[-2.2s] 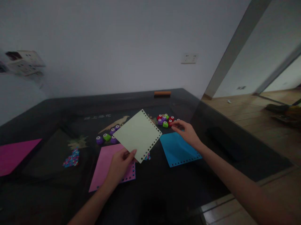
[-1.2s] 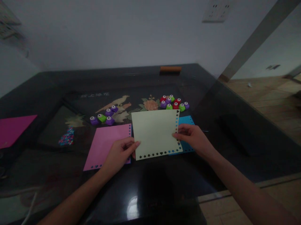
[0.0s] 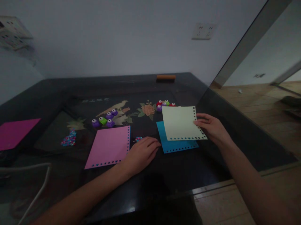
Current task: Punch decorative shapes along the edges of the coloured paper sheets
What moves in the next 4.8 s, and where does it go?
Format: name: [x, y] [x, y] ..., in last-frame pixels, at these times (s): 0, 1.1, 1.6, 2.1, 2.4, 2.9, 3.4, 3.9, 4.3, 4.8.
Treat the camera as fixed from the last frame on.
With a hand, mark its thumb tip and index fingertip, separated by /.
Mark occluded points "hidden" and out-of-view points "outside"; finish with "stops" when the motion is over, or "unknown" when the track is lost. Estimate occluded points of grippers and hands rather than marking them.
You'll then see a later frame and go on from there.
pale green paper sheet: [182, 122] [177, 134] stops
left hand: [156, 150]/[161, 147] [158, 151]/[163, 145] [160, 153]/[166, 145] [160, 153]/[166, 146] [160, 153]/[166, 146] [160, 153]/[166, 146] [160, 153]/[164, 152] [160, 153]/[164, 152] [161, 153]/[165, 151] [102, 129]/[106, 126]
right hand: [193, 122]/[195, 116] [187, 128]/[188, 123] [187, 128]/[188, 122] [189, 127]/[190, 124] [189, 129]/[189, 125] [188, 130]/[188, 126] [191, 129]/[191, 131] [192, 133]/[196, 139] [192, 131]/[197, 138] [194, 124]/[198, 133]

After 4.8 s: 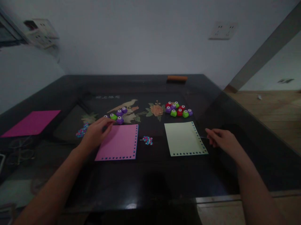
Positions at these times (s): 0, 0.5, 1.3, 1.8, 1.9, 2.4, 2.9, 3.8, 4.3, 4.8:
light pink paper sheet: [119, 141] [119, 141] [119, 141] [119, 141] [119, 141] [119, 140] [117, 134] [156, 118] stops
left hand: [113, 125]/[116, 123] [110, 127]/[114, 125] [115, 138]/[115, 125] [115, 138]/[114, 126] [115, 138]/[114, 126] [113, 134]/[112, 123] [105, 121]/[105, 119] [140, 129]/[141, 136] [142, 133]/[144, 138] [141, 132]/[142, 138]
right hand: [204, 130]/[208, 139] [160, 124]/[162, 127] [132, 136]/[134, 126] [132, 136]/[133, 125] [132, 136]/[134, 125] [132, 133]/[135, 130] [130, 127]/[133, 129] [167, 122]/[168, 126] [166, 128]/[166, 134] [163, 133]/[164, 137]

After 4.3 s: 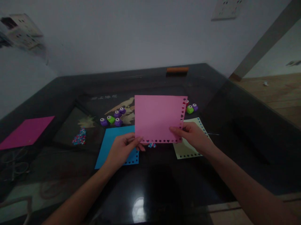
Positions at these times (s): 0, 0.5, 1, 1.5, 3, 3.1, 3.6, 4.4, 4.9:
light pink paper sheet: [159, 119] [160, 118] [161, 118] [163, 116] [166, 114] [166, 114] [167, 113] [171, 109] [169, 110]
purple craft punch: [103, 122] [103, 122] [103, 122] [103, 122] [101, 120] [100, 118] [113, 116] [143, 137] [142, 137]
left hand: [143, 137]/[146, 141] [142, 136]/[144, 141] [143, 137]/[145, 141] [138, 132]/[140, 137] [106, 122]/[102, 118] [105, 121]/[102, 116] [114, 117]/[114, 111] [146, 140]/[144, 133] [146, 139]/[143, 133]
right hand: [170, 129]/[171, 135] [167, 135]/[169, 139] [165, 138]/[166, 139] [166, 135]/[167, 137] [168, 132]/[169, 136] [168, 133]/[169, 136] [168, 131]/[169, 135] stops

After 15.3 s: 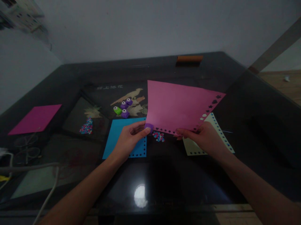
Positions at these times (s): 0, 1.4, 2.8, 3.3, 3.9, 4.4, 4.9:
light pink paper sheet: [179, 109] [178, 110] [189, 116] [188, 117] [188, 118] [189, 119] [184, 117]
purple craft punch: [149, 128] [149, 128] [157, 133] stops
left hand: [152, 129]/[152, 122] [152, 128]/[153, 122] [160, 134]/[161, 127] [162, 138]/[159, 132] [162, 140]/[159, 132] [163, 143]/[160, 134] [163, 137]/[161, 135]
right hand: [177, 130]/[178, 136] [177, 131]/[178, 136] [190, 132]/[190, 136] [189, 133]/[189, 137] [190, 133]/[189, 136] [191, 133]/[189, 133] [193, 128]/[188, 129]

